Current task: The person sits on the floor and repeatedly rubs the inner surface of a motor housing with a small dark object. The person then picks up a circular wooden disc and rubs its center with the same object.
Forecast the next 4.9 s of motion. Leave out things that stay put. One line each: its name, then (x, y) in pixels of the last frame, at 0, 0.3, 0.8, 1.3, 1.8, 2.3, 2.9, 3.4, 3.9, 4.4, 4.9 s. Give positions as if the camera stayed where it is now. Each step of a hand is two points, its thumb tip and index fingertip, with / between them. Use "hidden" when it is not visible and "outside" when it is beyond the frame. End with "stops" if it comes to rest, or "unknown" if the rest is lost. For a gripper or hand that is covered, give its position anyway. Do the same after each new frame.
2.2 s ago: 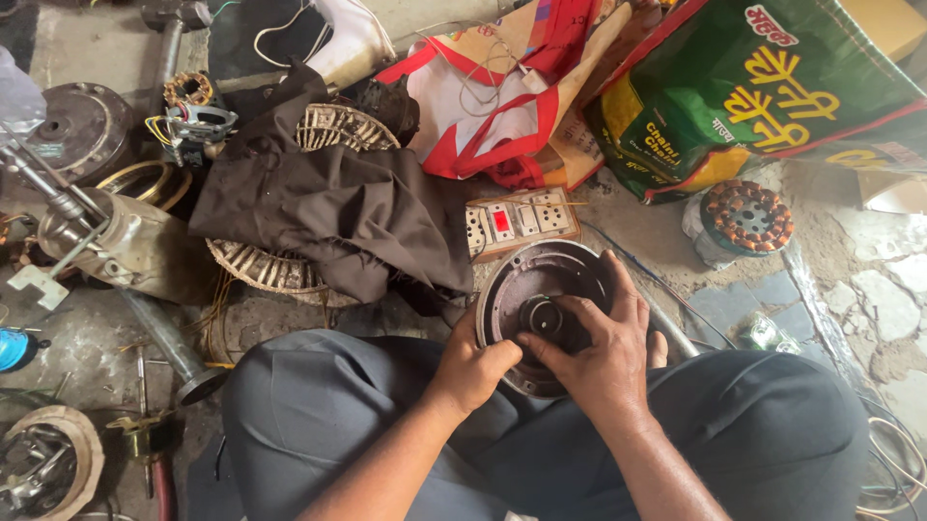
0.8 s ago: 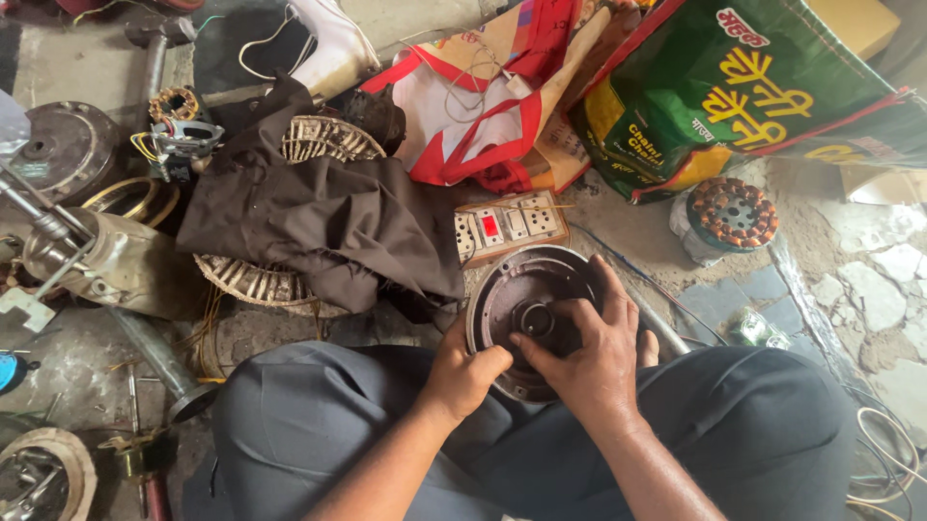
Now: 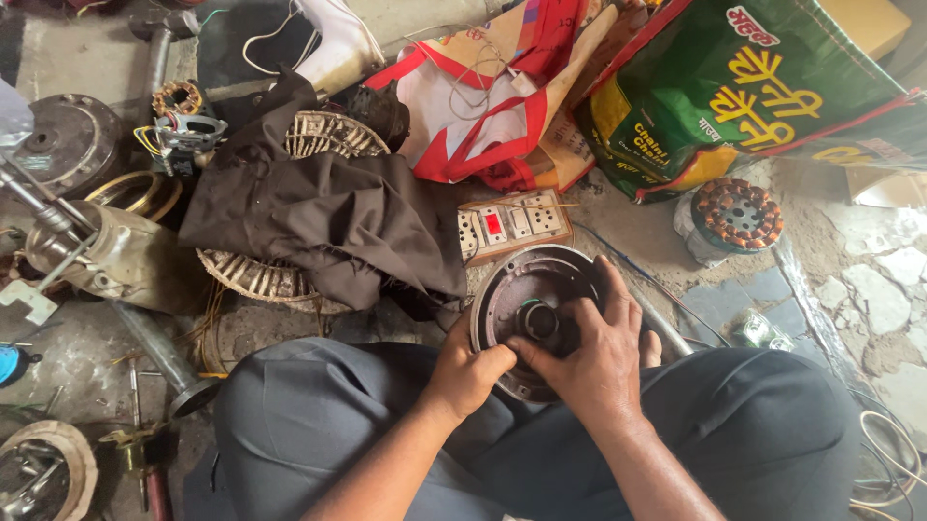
round metal fan motor housing: (540, 323) (539, 321) (541, 324) (542, 322) (543, 321) (544, 320) (536, 300) (539, 289) (542, 289) (552, 297) (551, 293)
small dark cylindrical metal sleeve: (543, 323) (542, 321) (544, 324) (547, 322) (548, 324) (580, 318) (625, 311) (592, 298) (572, 302) (555, 303) (555, 305)
left hand: (506, 353)/(516, 311) (503, 351)/(514, 310) (505, 353)/(517, 312) (505, 352)/(518, 311) (506, 352)/(518, 311) (506, 351)/(517, 309) (508, 336)/(510, 305) (529, 341)/(511, 284) (511, 351)/(502, 285) (518, 360)/(511, 292) (515, 356)/(510, 296)
right hand: (518, 344)/(562, 310) (525, 345)/(548, 299) (517, 344)/(557, 311) (530, 345)/(554, 302) (532, 348)/(553, 302) (555, 327)/(596, 309) (652, 294)/(648, 296) (577, 318)/(614, 280) (548, 312)/(588, 285) (521, 309)/(575, 308) (535, 323)/(566, 281)

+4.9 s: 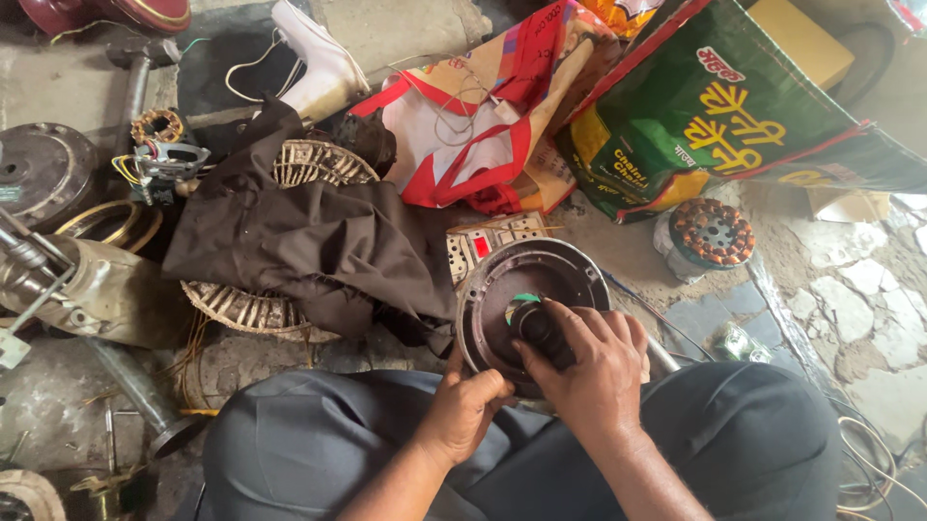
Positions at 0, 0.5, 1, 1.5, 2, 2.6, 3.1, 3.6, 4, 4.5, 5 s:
left hand: (501, 380)/(493, 321) (503, 385)/(501, 322) (503, 386)/(504, 324) (505, 387)/(505, 325) (505, 389)/(504, 323) (507, 388)/(507, 324) (508, 387)/(508, 325) (507, 388)/(510, 323) (502, 381)/(505, 326) (494, 384)/(494, 338) (489, 360)/(474, 302)
right hand: (520, 347)/(549, 304) (520, 342)/(550, 303) (521, 341)/(552, 302) (522, 343)/(552, 300) (521, 343)/(553, 303) (518, 337)/(557, 312) (520, 338)/(559, 313) (519, 338)/(557, 308) (528, 351)/(569, 283) (548, 346)/(631, 275) (621, 319)/(572, 307)

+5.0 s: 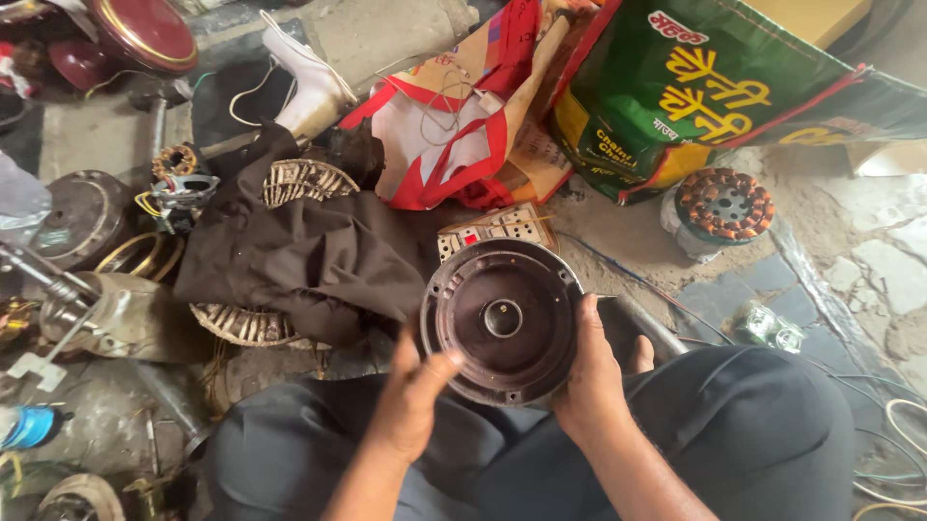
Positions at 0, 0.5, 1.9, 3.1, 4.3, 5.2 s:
left hand: (451, 357)/(436, 300) (485, 339)/(504, 283) (515, 348)/(491, 302) (512, 347)/(495, 297) (509, 350)/(504, 295) (513, 349)/(503, 306)

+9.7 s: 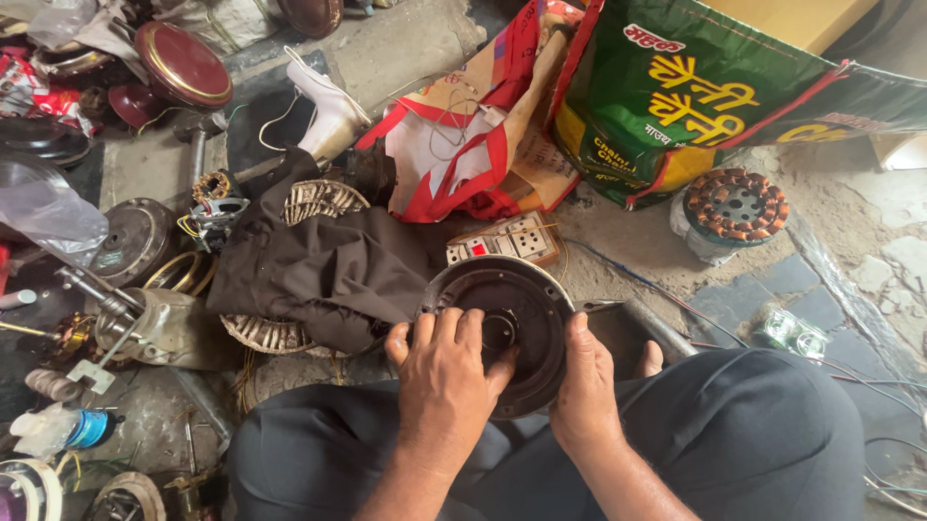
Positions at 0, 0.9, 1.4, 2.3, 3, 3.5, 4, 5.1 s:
round metal fan motor housing: (498, 336) (500, 333) (498, 334) (497, 335) (495, 336) (499, 352) stops
small dark cylindrical metal sleeve: (497, 331) (503, 328) (501, 328) (501, 331) (492, 335) (495, 353) (489, 354) (498, 355)
left hand: (513, 359)/(478, 315) (507, 361)/(494, 303) (512, 355)/(492, 302) (508, 360)/(490, 306) (465, 365)/(464, 332) (467, 376)/(465, 340) stops
right hand: (585, 323)/(538, 320) (588, 321)/(541, 315) (584, 322)/(537, 319) (583, 320)/(538, 318) (536, 317)/(565, 282) (493, 379)/(500, 323) (491, 384)/(494, 328) (478, 373)/(518, 348)

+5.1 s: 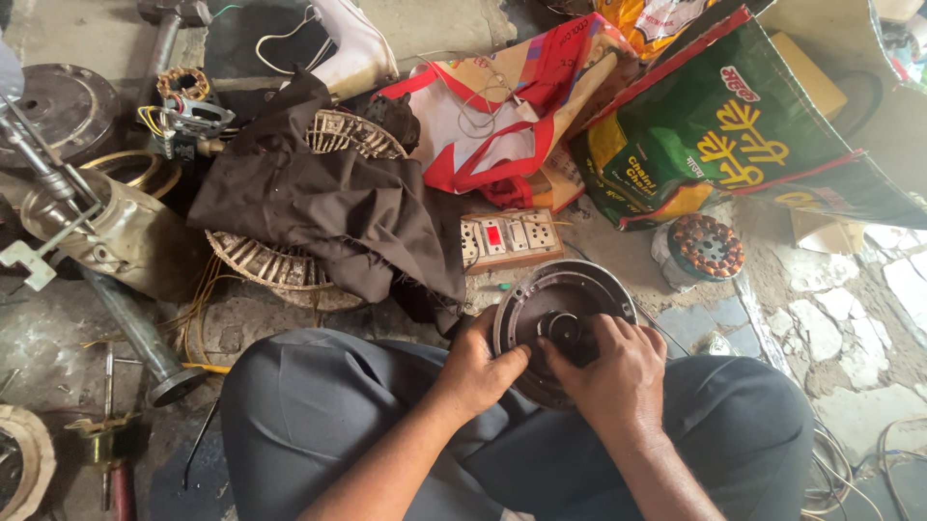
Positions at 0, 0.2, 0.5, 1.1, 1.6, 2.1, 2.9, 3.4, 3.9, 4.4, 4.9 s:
right hand: (543, 345)/(585, 328) (539, 346)/(582, 330) (543, 357)/(568, 309) (541, 349)/(579, 319) (539, 346)/(584, 330) (541, 350)/(574, 318) (544, 350)/(571, 312) (537, 346)/(578, 325) (543, 350)/(573, 310) stops

